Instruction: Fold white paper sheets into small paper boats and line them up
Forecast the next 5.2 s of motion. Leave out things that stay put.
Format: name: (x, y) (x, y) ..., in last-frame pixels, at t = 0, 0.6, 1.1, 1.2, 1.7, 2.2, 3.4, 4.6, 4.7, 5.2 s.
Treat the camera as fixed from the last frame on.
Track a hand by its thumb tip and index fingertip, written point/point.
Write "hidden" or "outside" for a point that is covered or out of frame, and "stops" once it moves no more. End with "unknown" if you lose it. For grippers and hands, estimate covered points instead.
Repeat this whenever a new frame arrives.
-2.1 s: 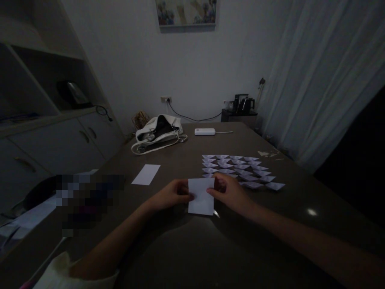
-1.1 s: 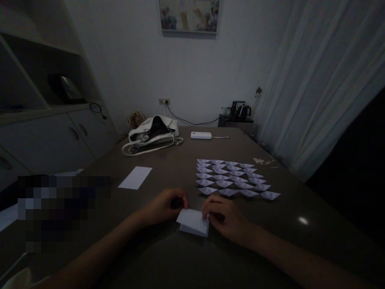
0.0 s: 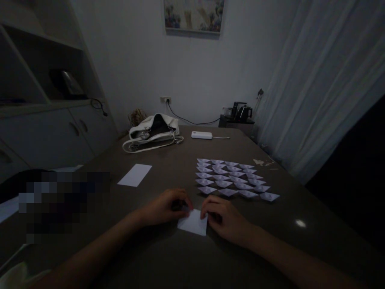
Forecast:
right hand: (213, 218)/(201, 221) (207, 222)/(197, 220) (202, 223)/(196, 218) (203, 222)/(196, 218) (205, 221)/(196, 218) (205, 222)/(196, 218) (204, 222)/(193, 218) stops

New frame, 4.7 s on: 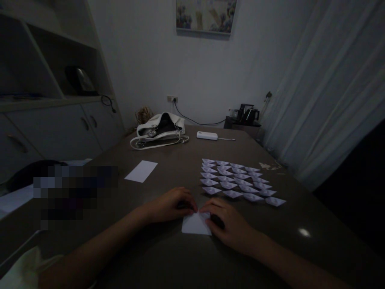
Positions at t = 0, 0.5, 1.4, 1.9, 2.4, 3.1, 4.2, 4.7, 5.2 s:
right hand: (208, 221)/(197, 214) (209, 221)/(197, 215) (209, 220)/(198, 214) (211, 215)/(203, 214) (212, 218)/(202, 214) (213, 219)/(200, 213) (214, 220)/(200, 212) (217, 214)/(208, 213) (215, 215)/(208, 214)

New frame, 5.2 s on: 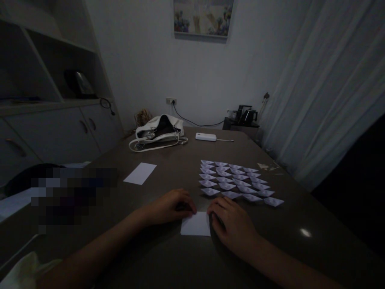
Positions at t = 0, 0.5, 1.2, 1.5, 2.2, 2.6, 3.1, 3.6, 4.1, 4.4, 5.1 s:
left hand: (192, 215)/(197, 214) (192, 215)/(197, 214) (195, 214)/(200, 215) (194, 214)/(201, 215) (194, 213)/(199, 217) (194, 212)/(196, 216) (190, 211)/(194, 215) (187, 209)/(192, 215) (186, 209)/(192, 215) (184, 208)/(190, 215) (181, 207)/(186, 214)
right hand: (214, 216)/(206, 215) (212, 217)/(202, 213) (216, 218)/(206, 216) (214, 219)/(203, 214) (212, 224)/(201, 218) (213, 226)/(203, 219) stops

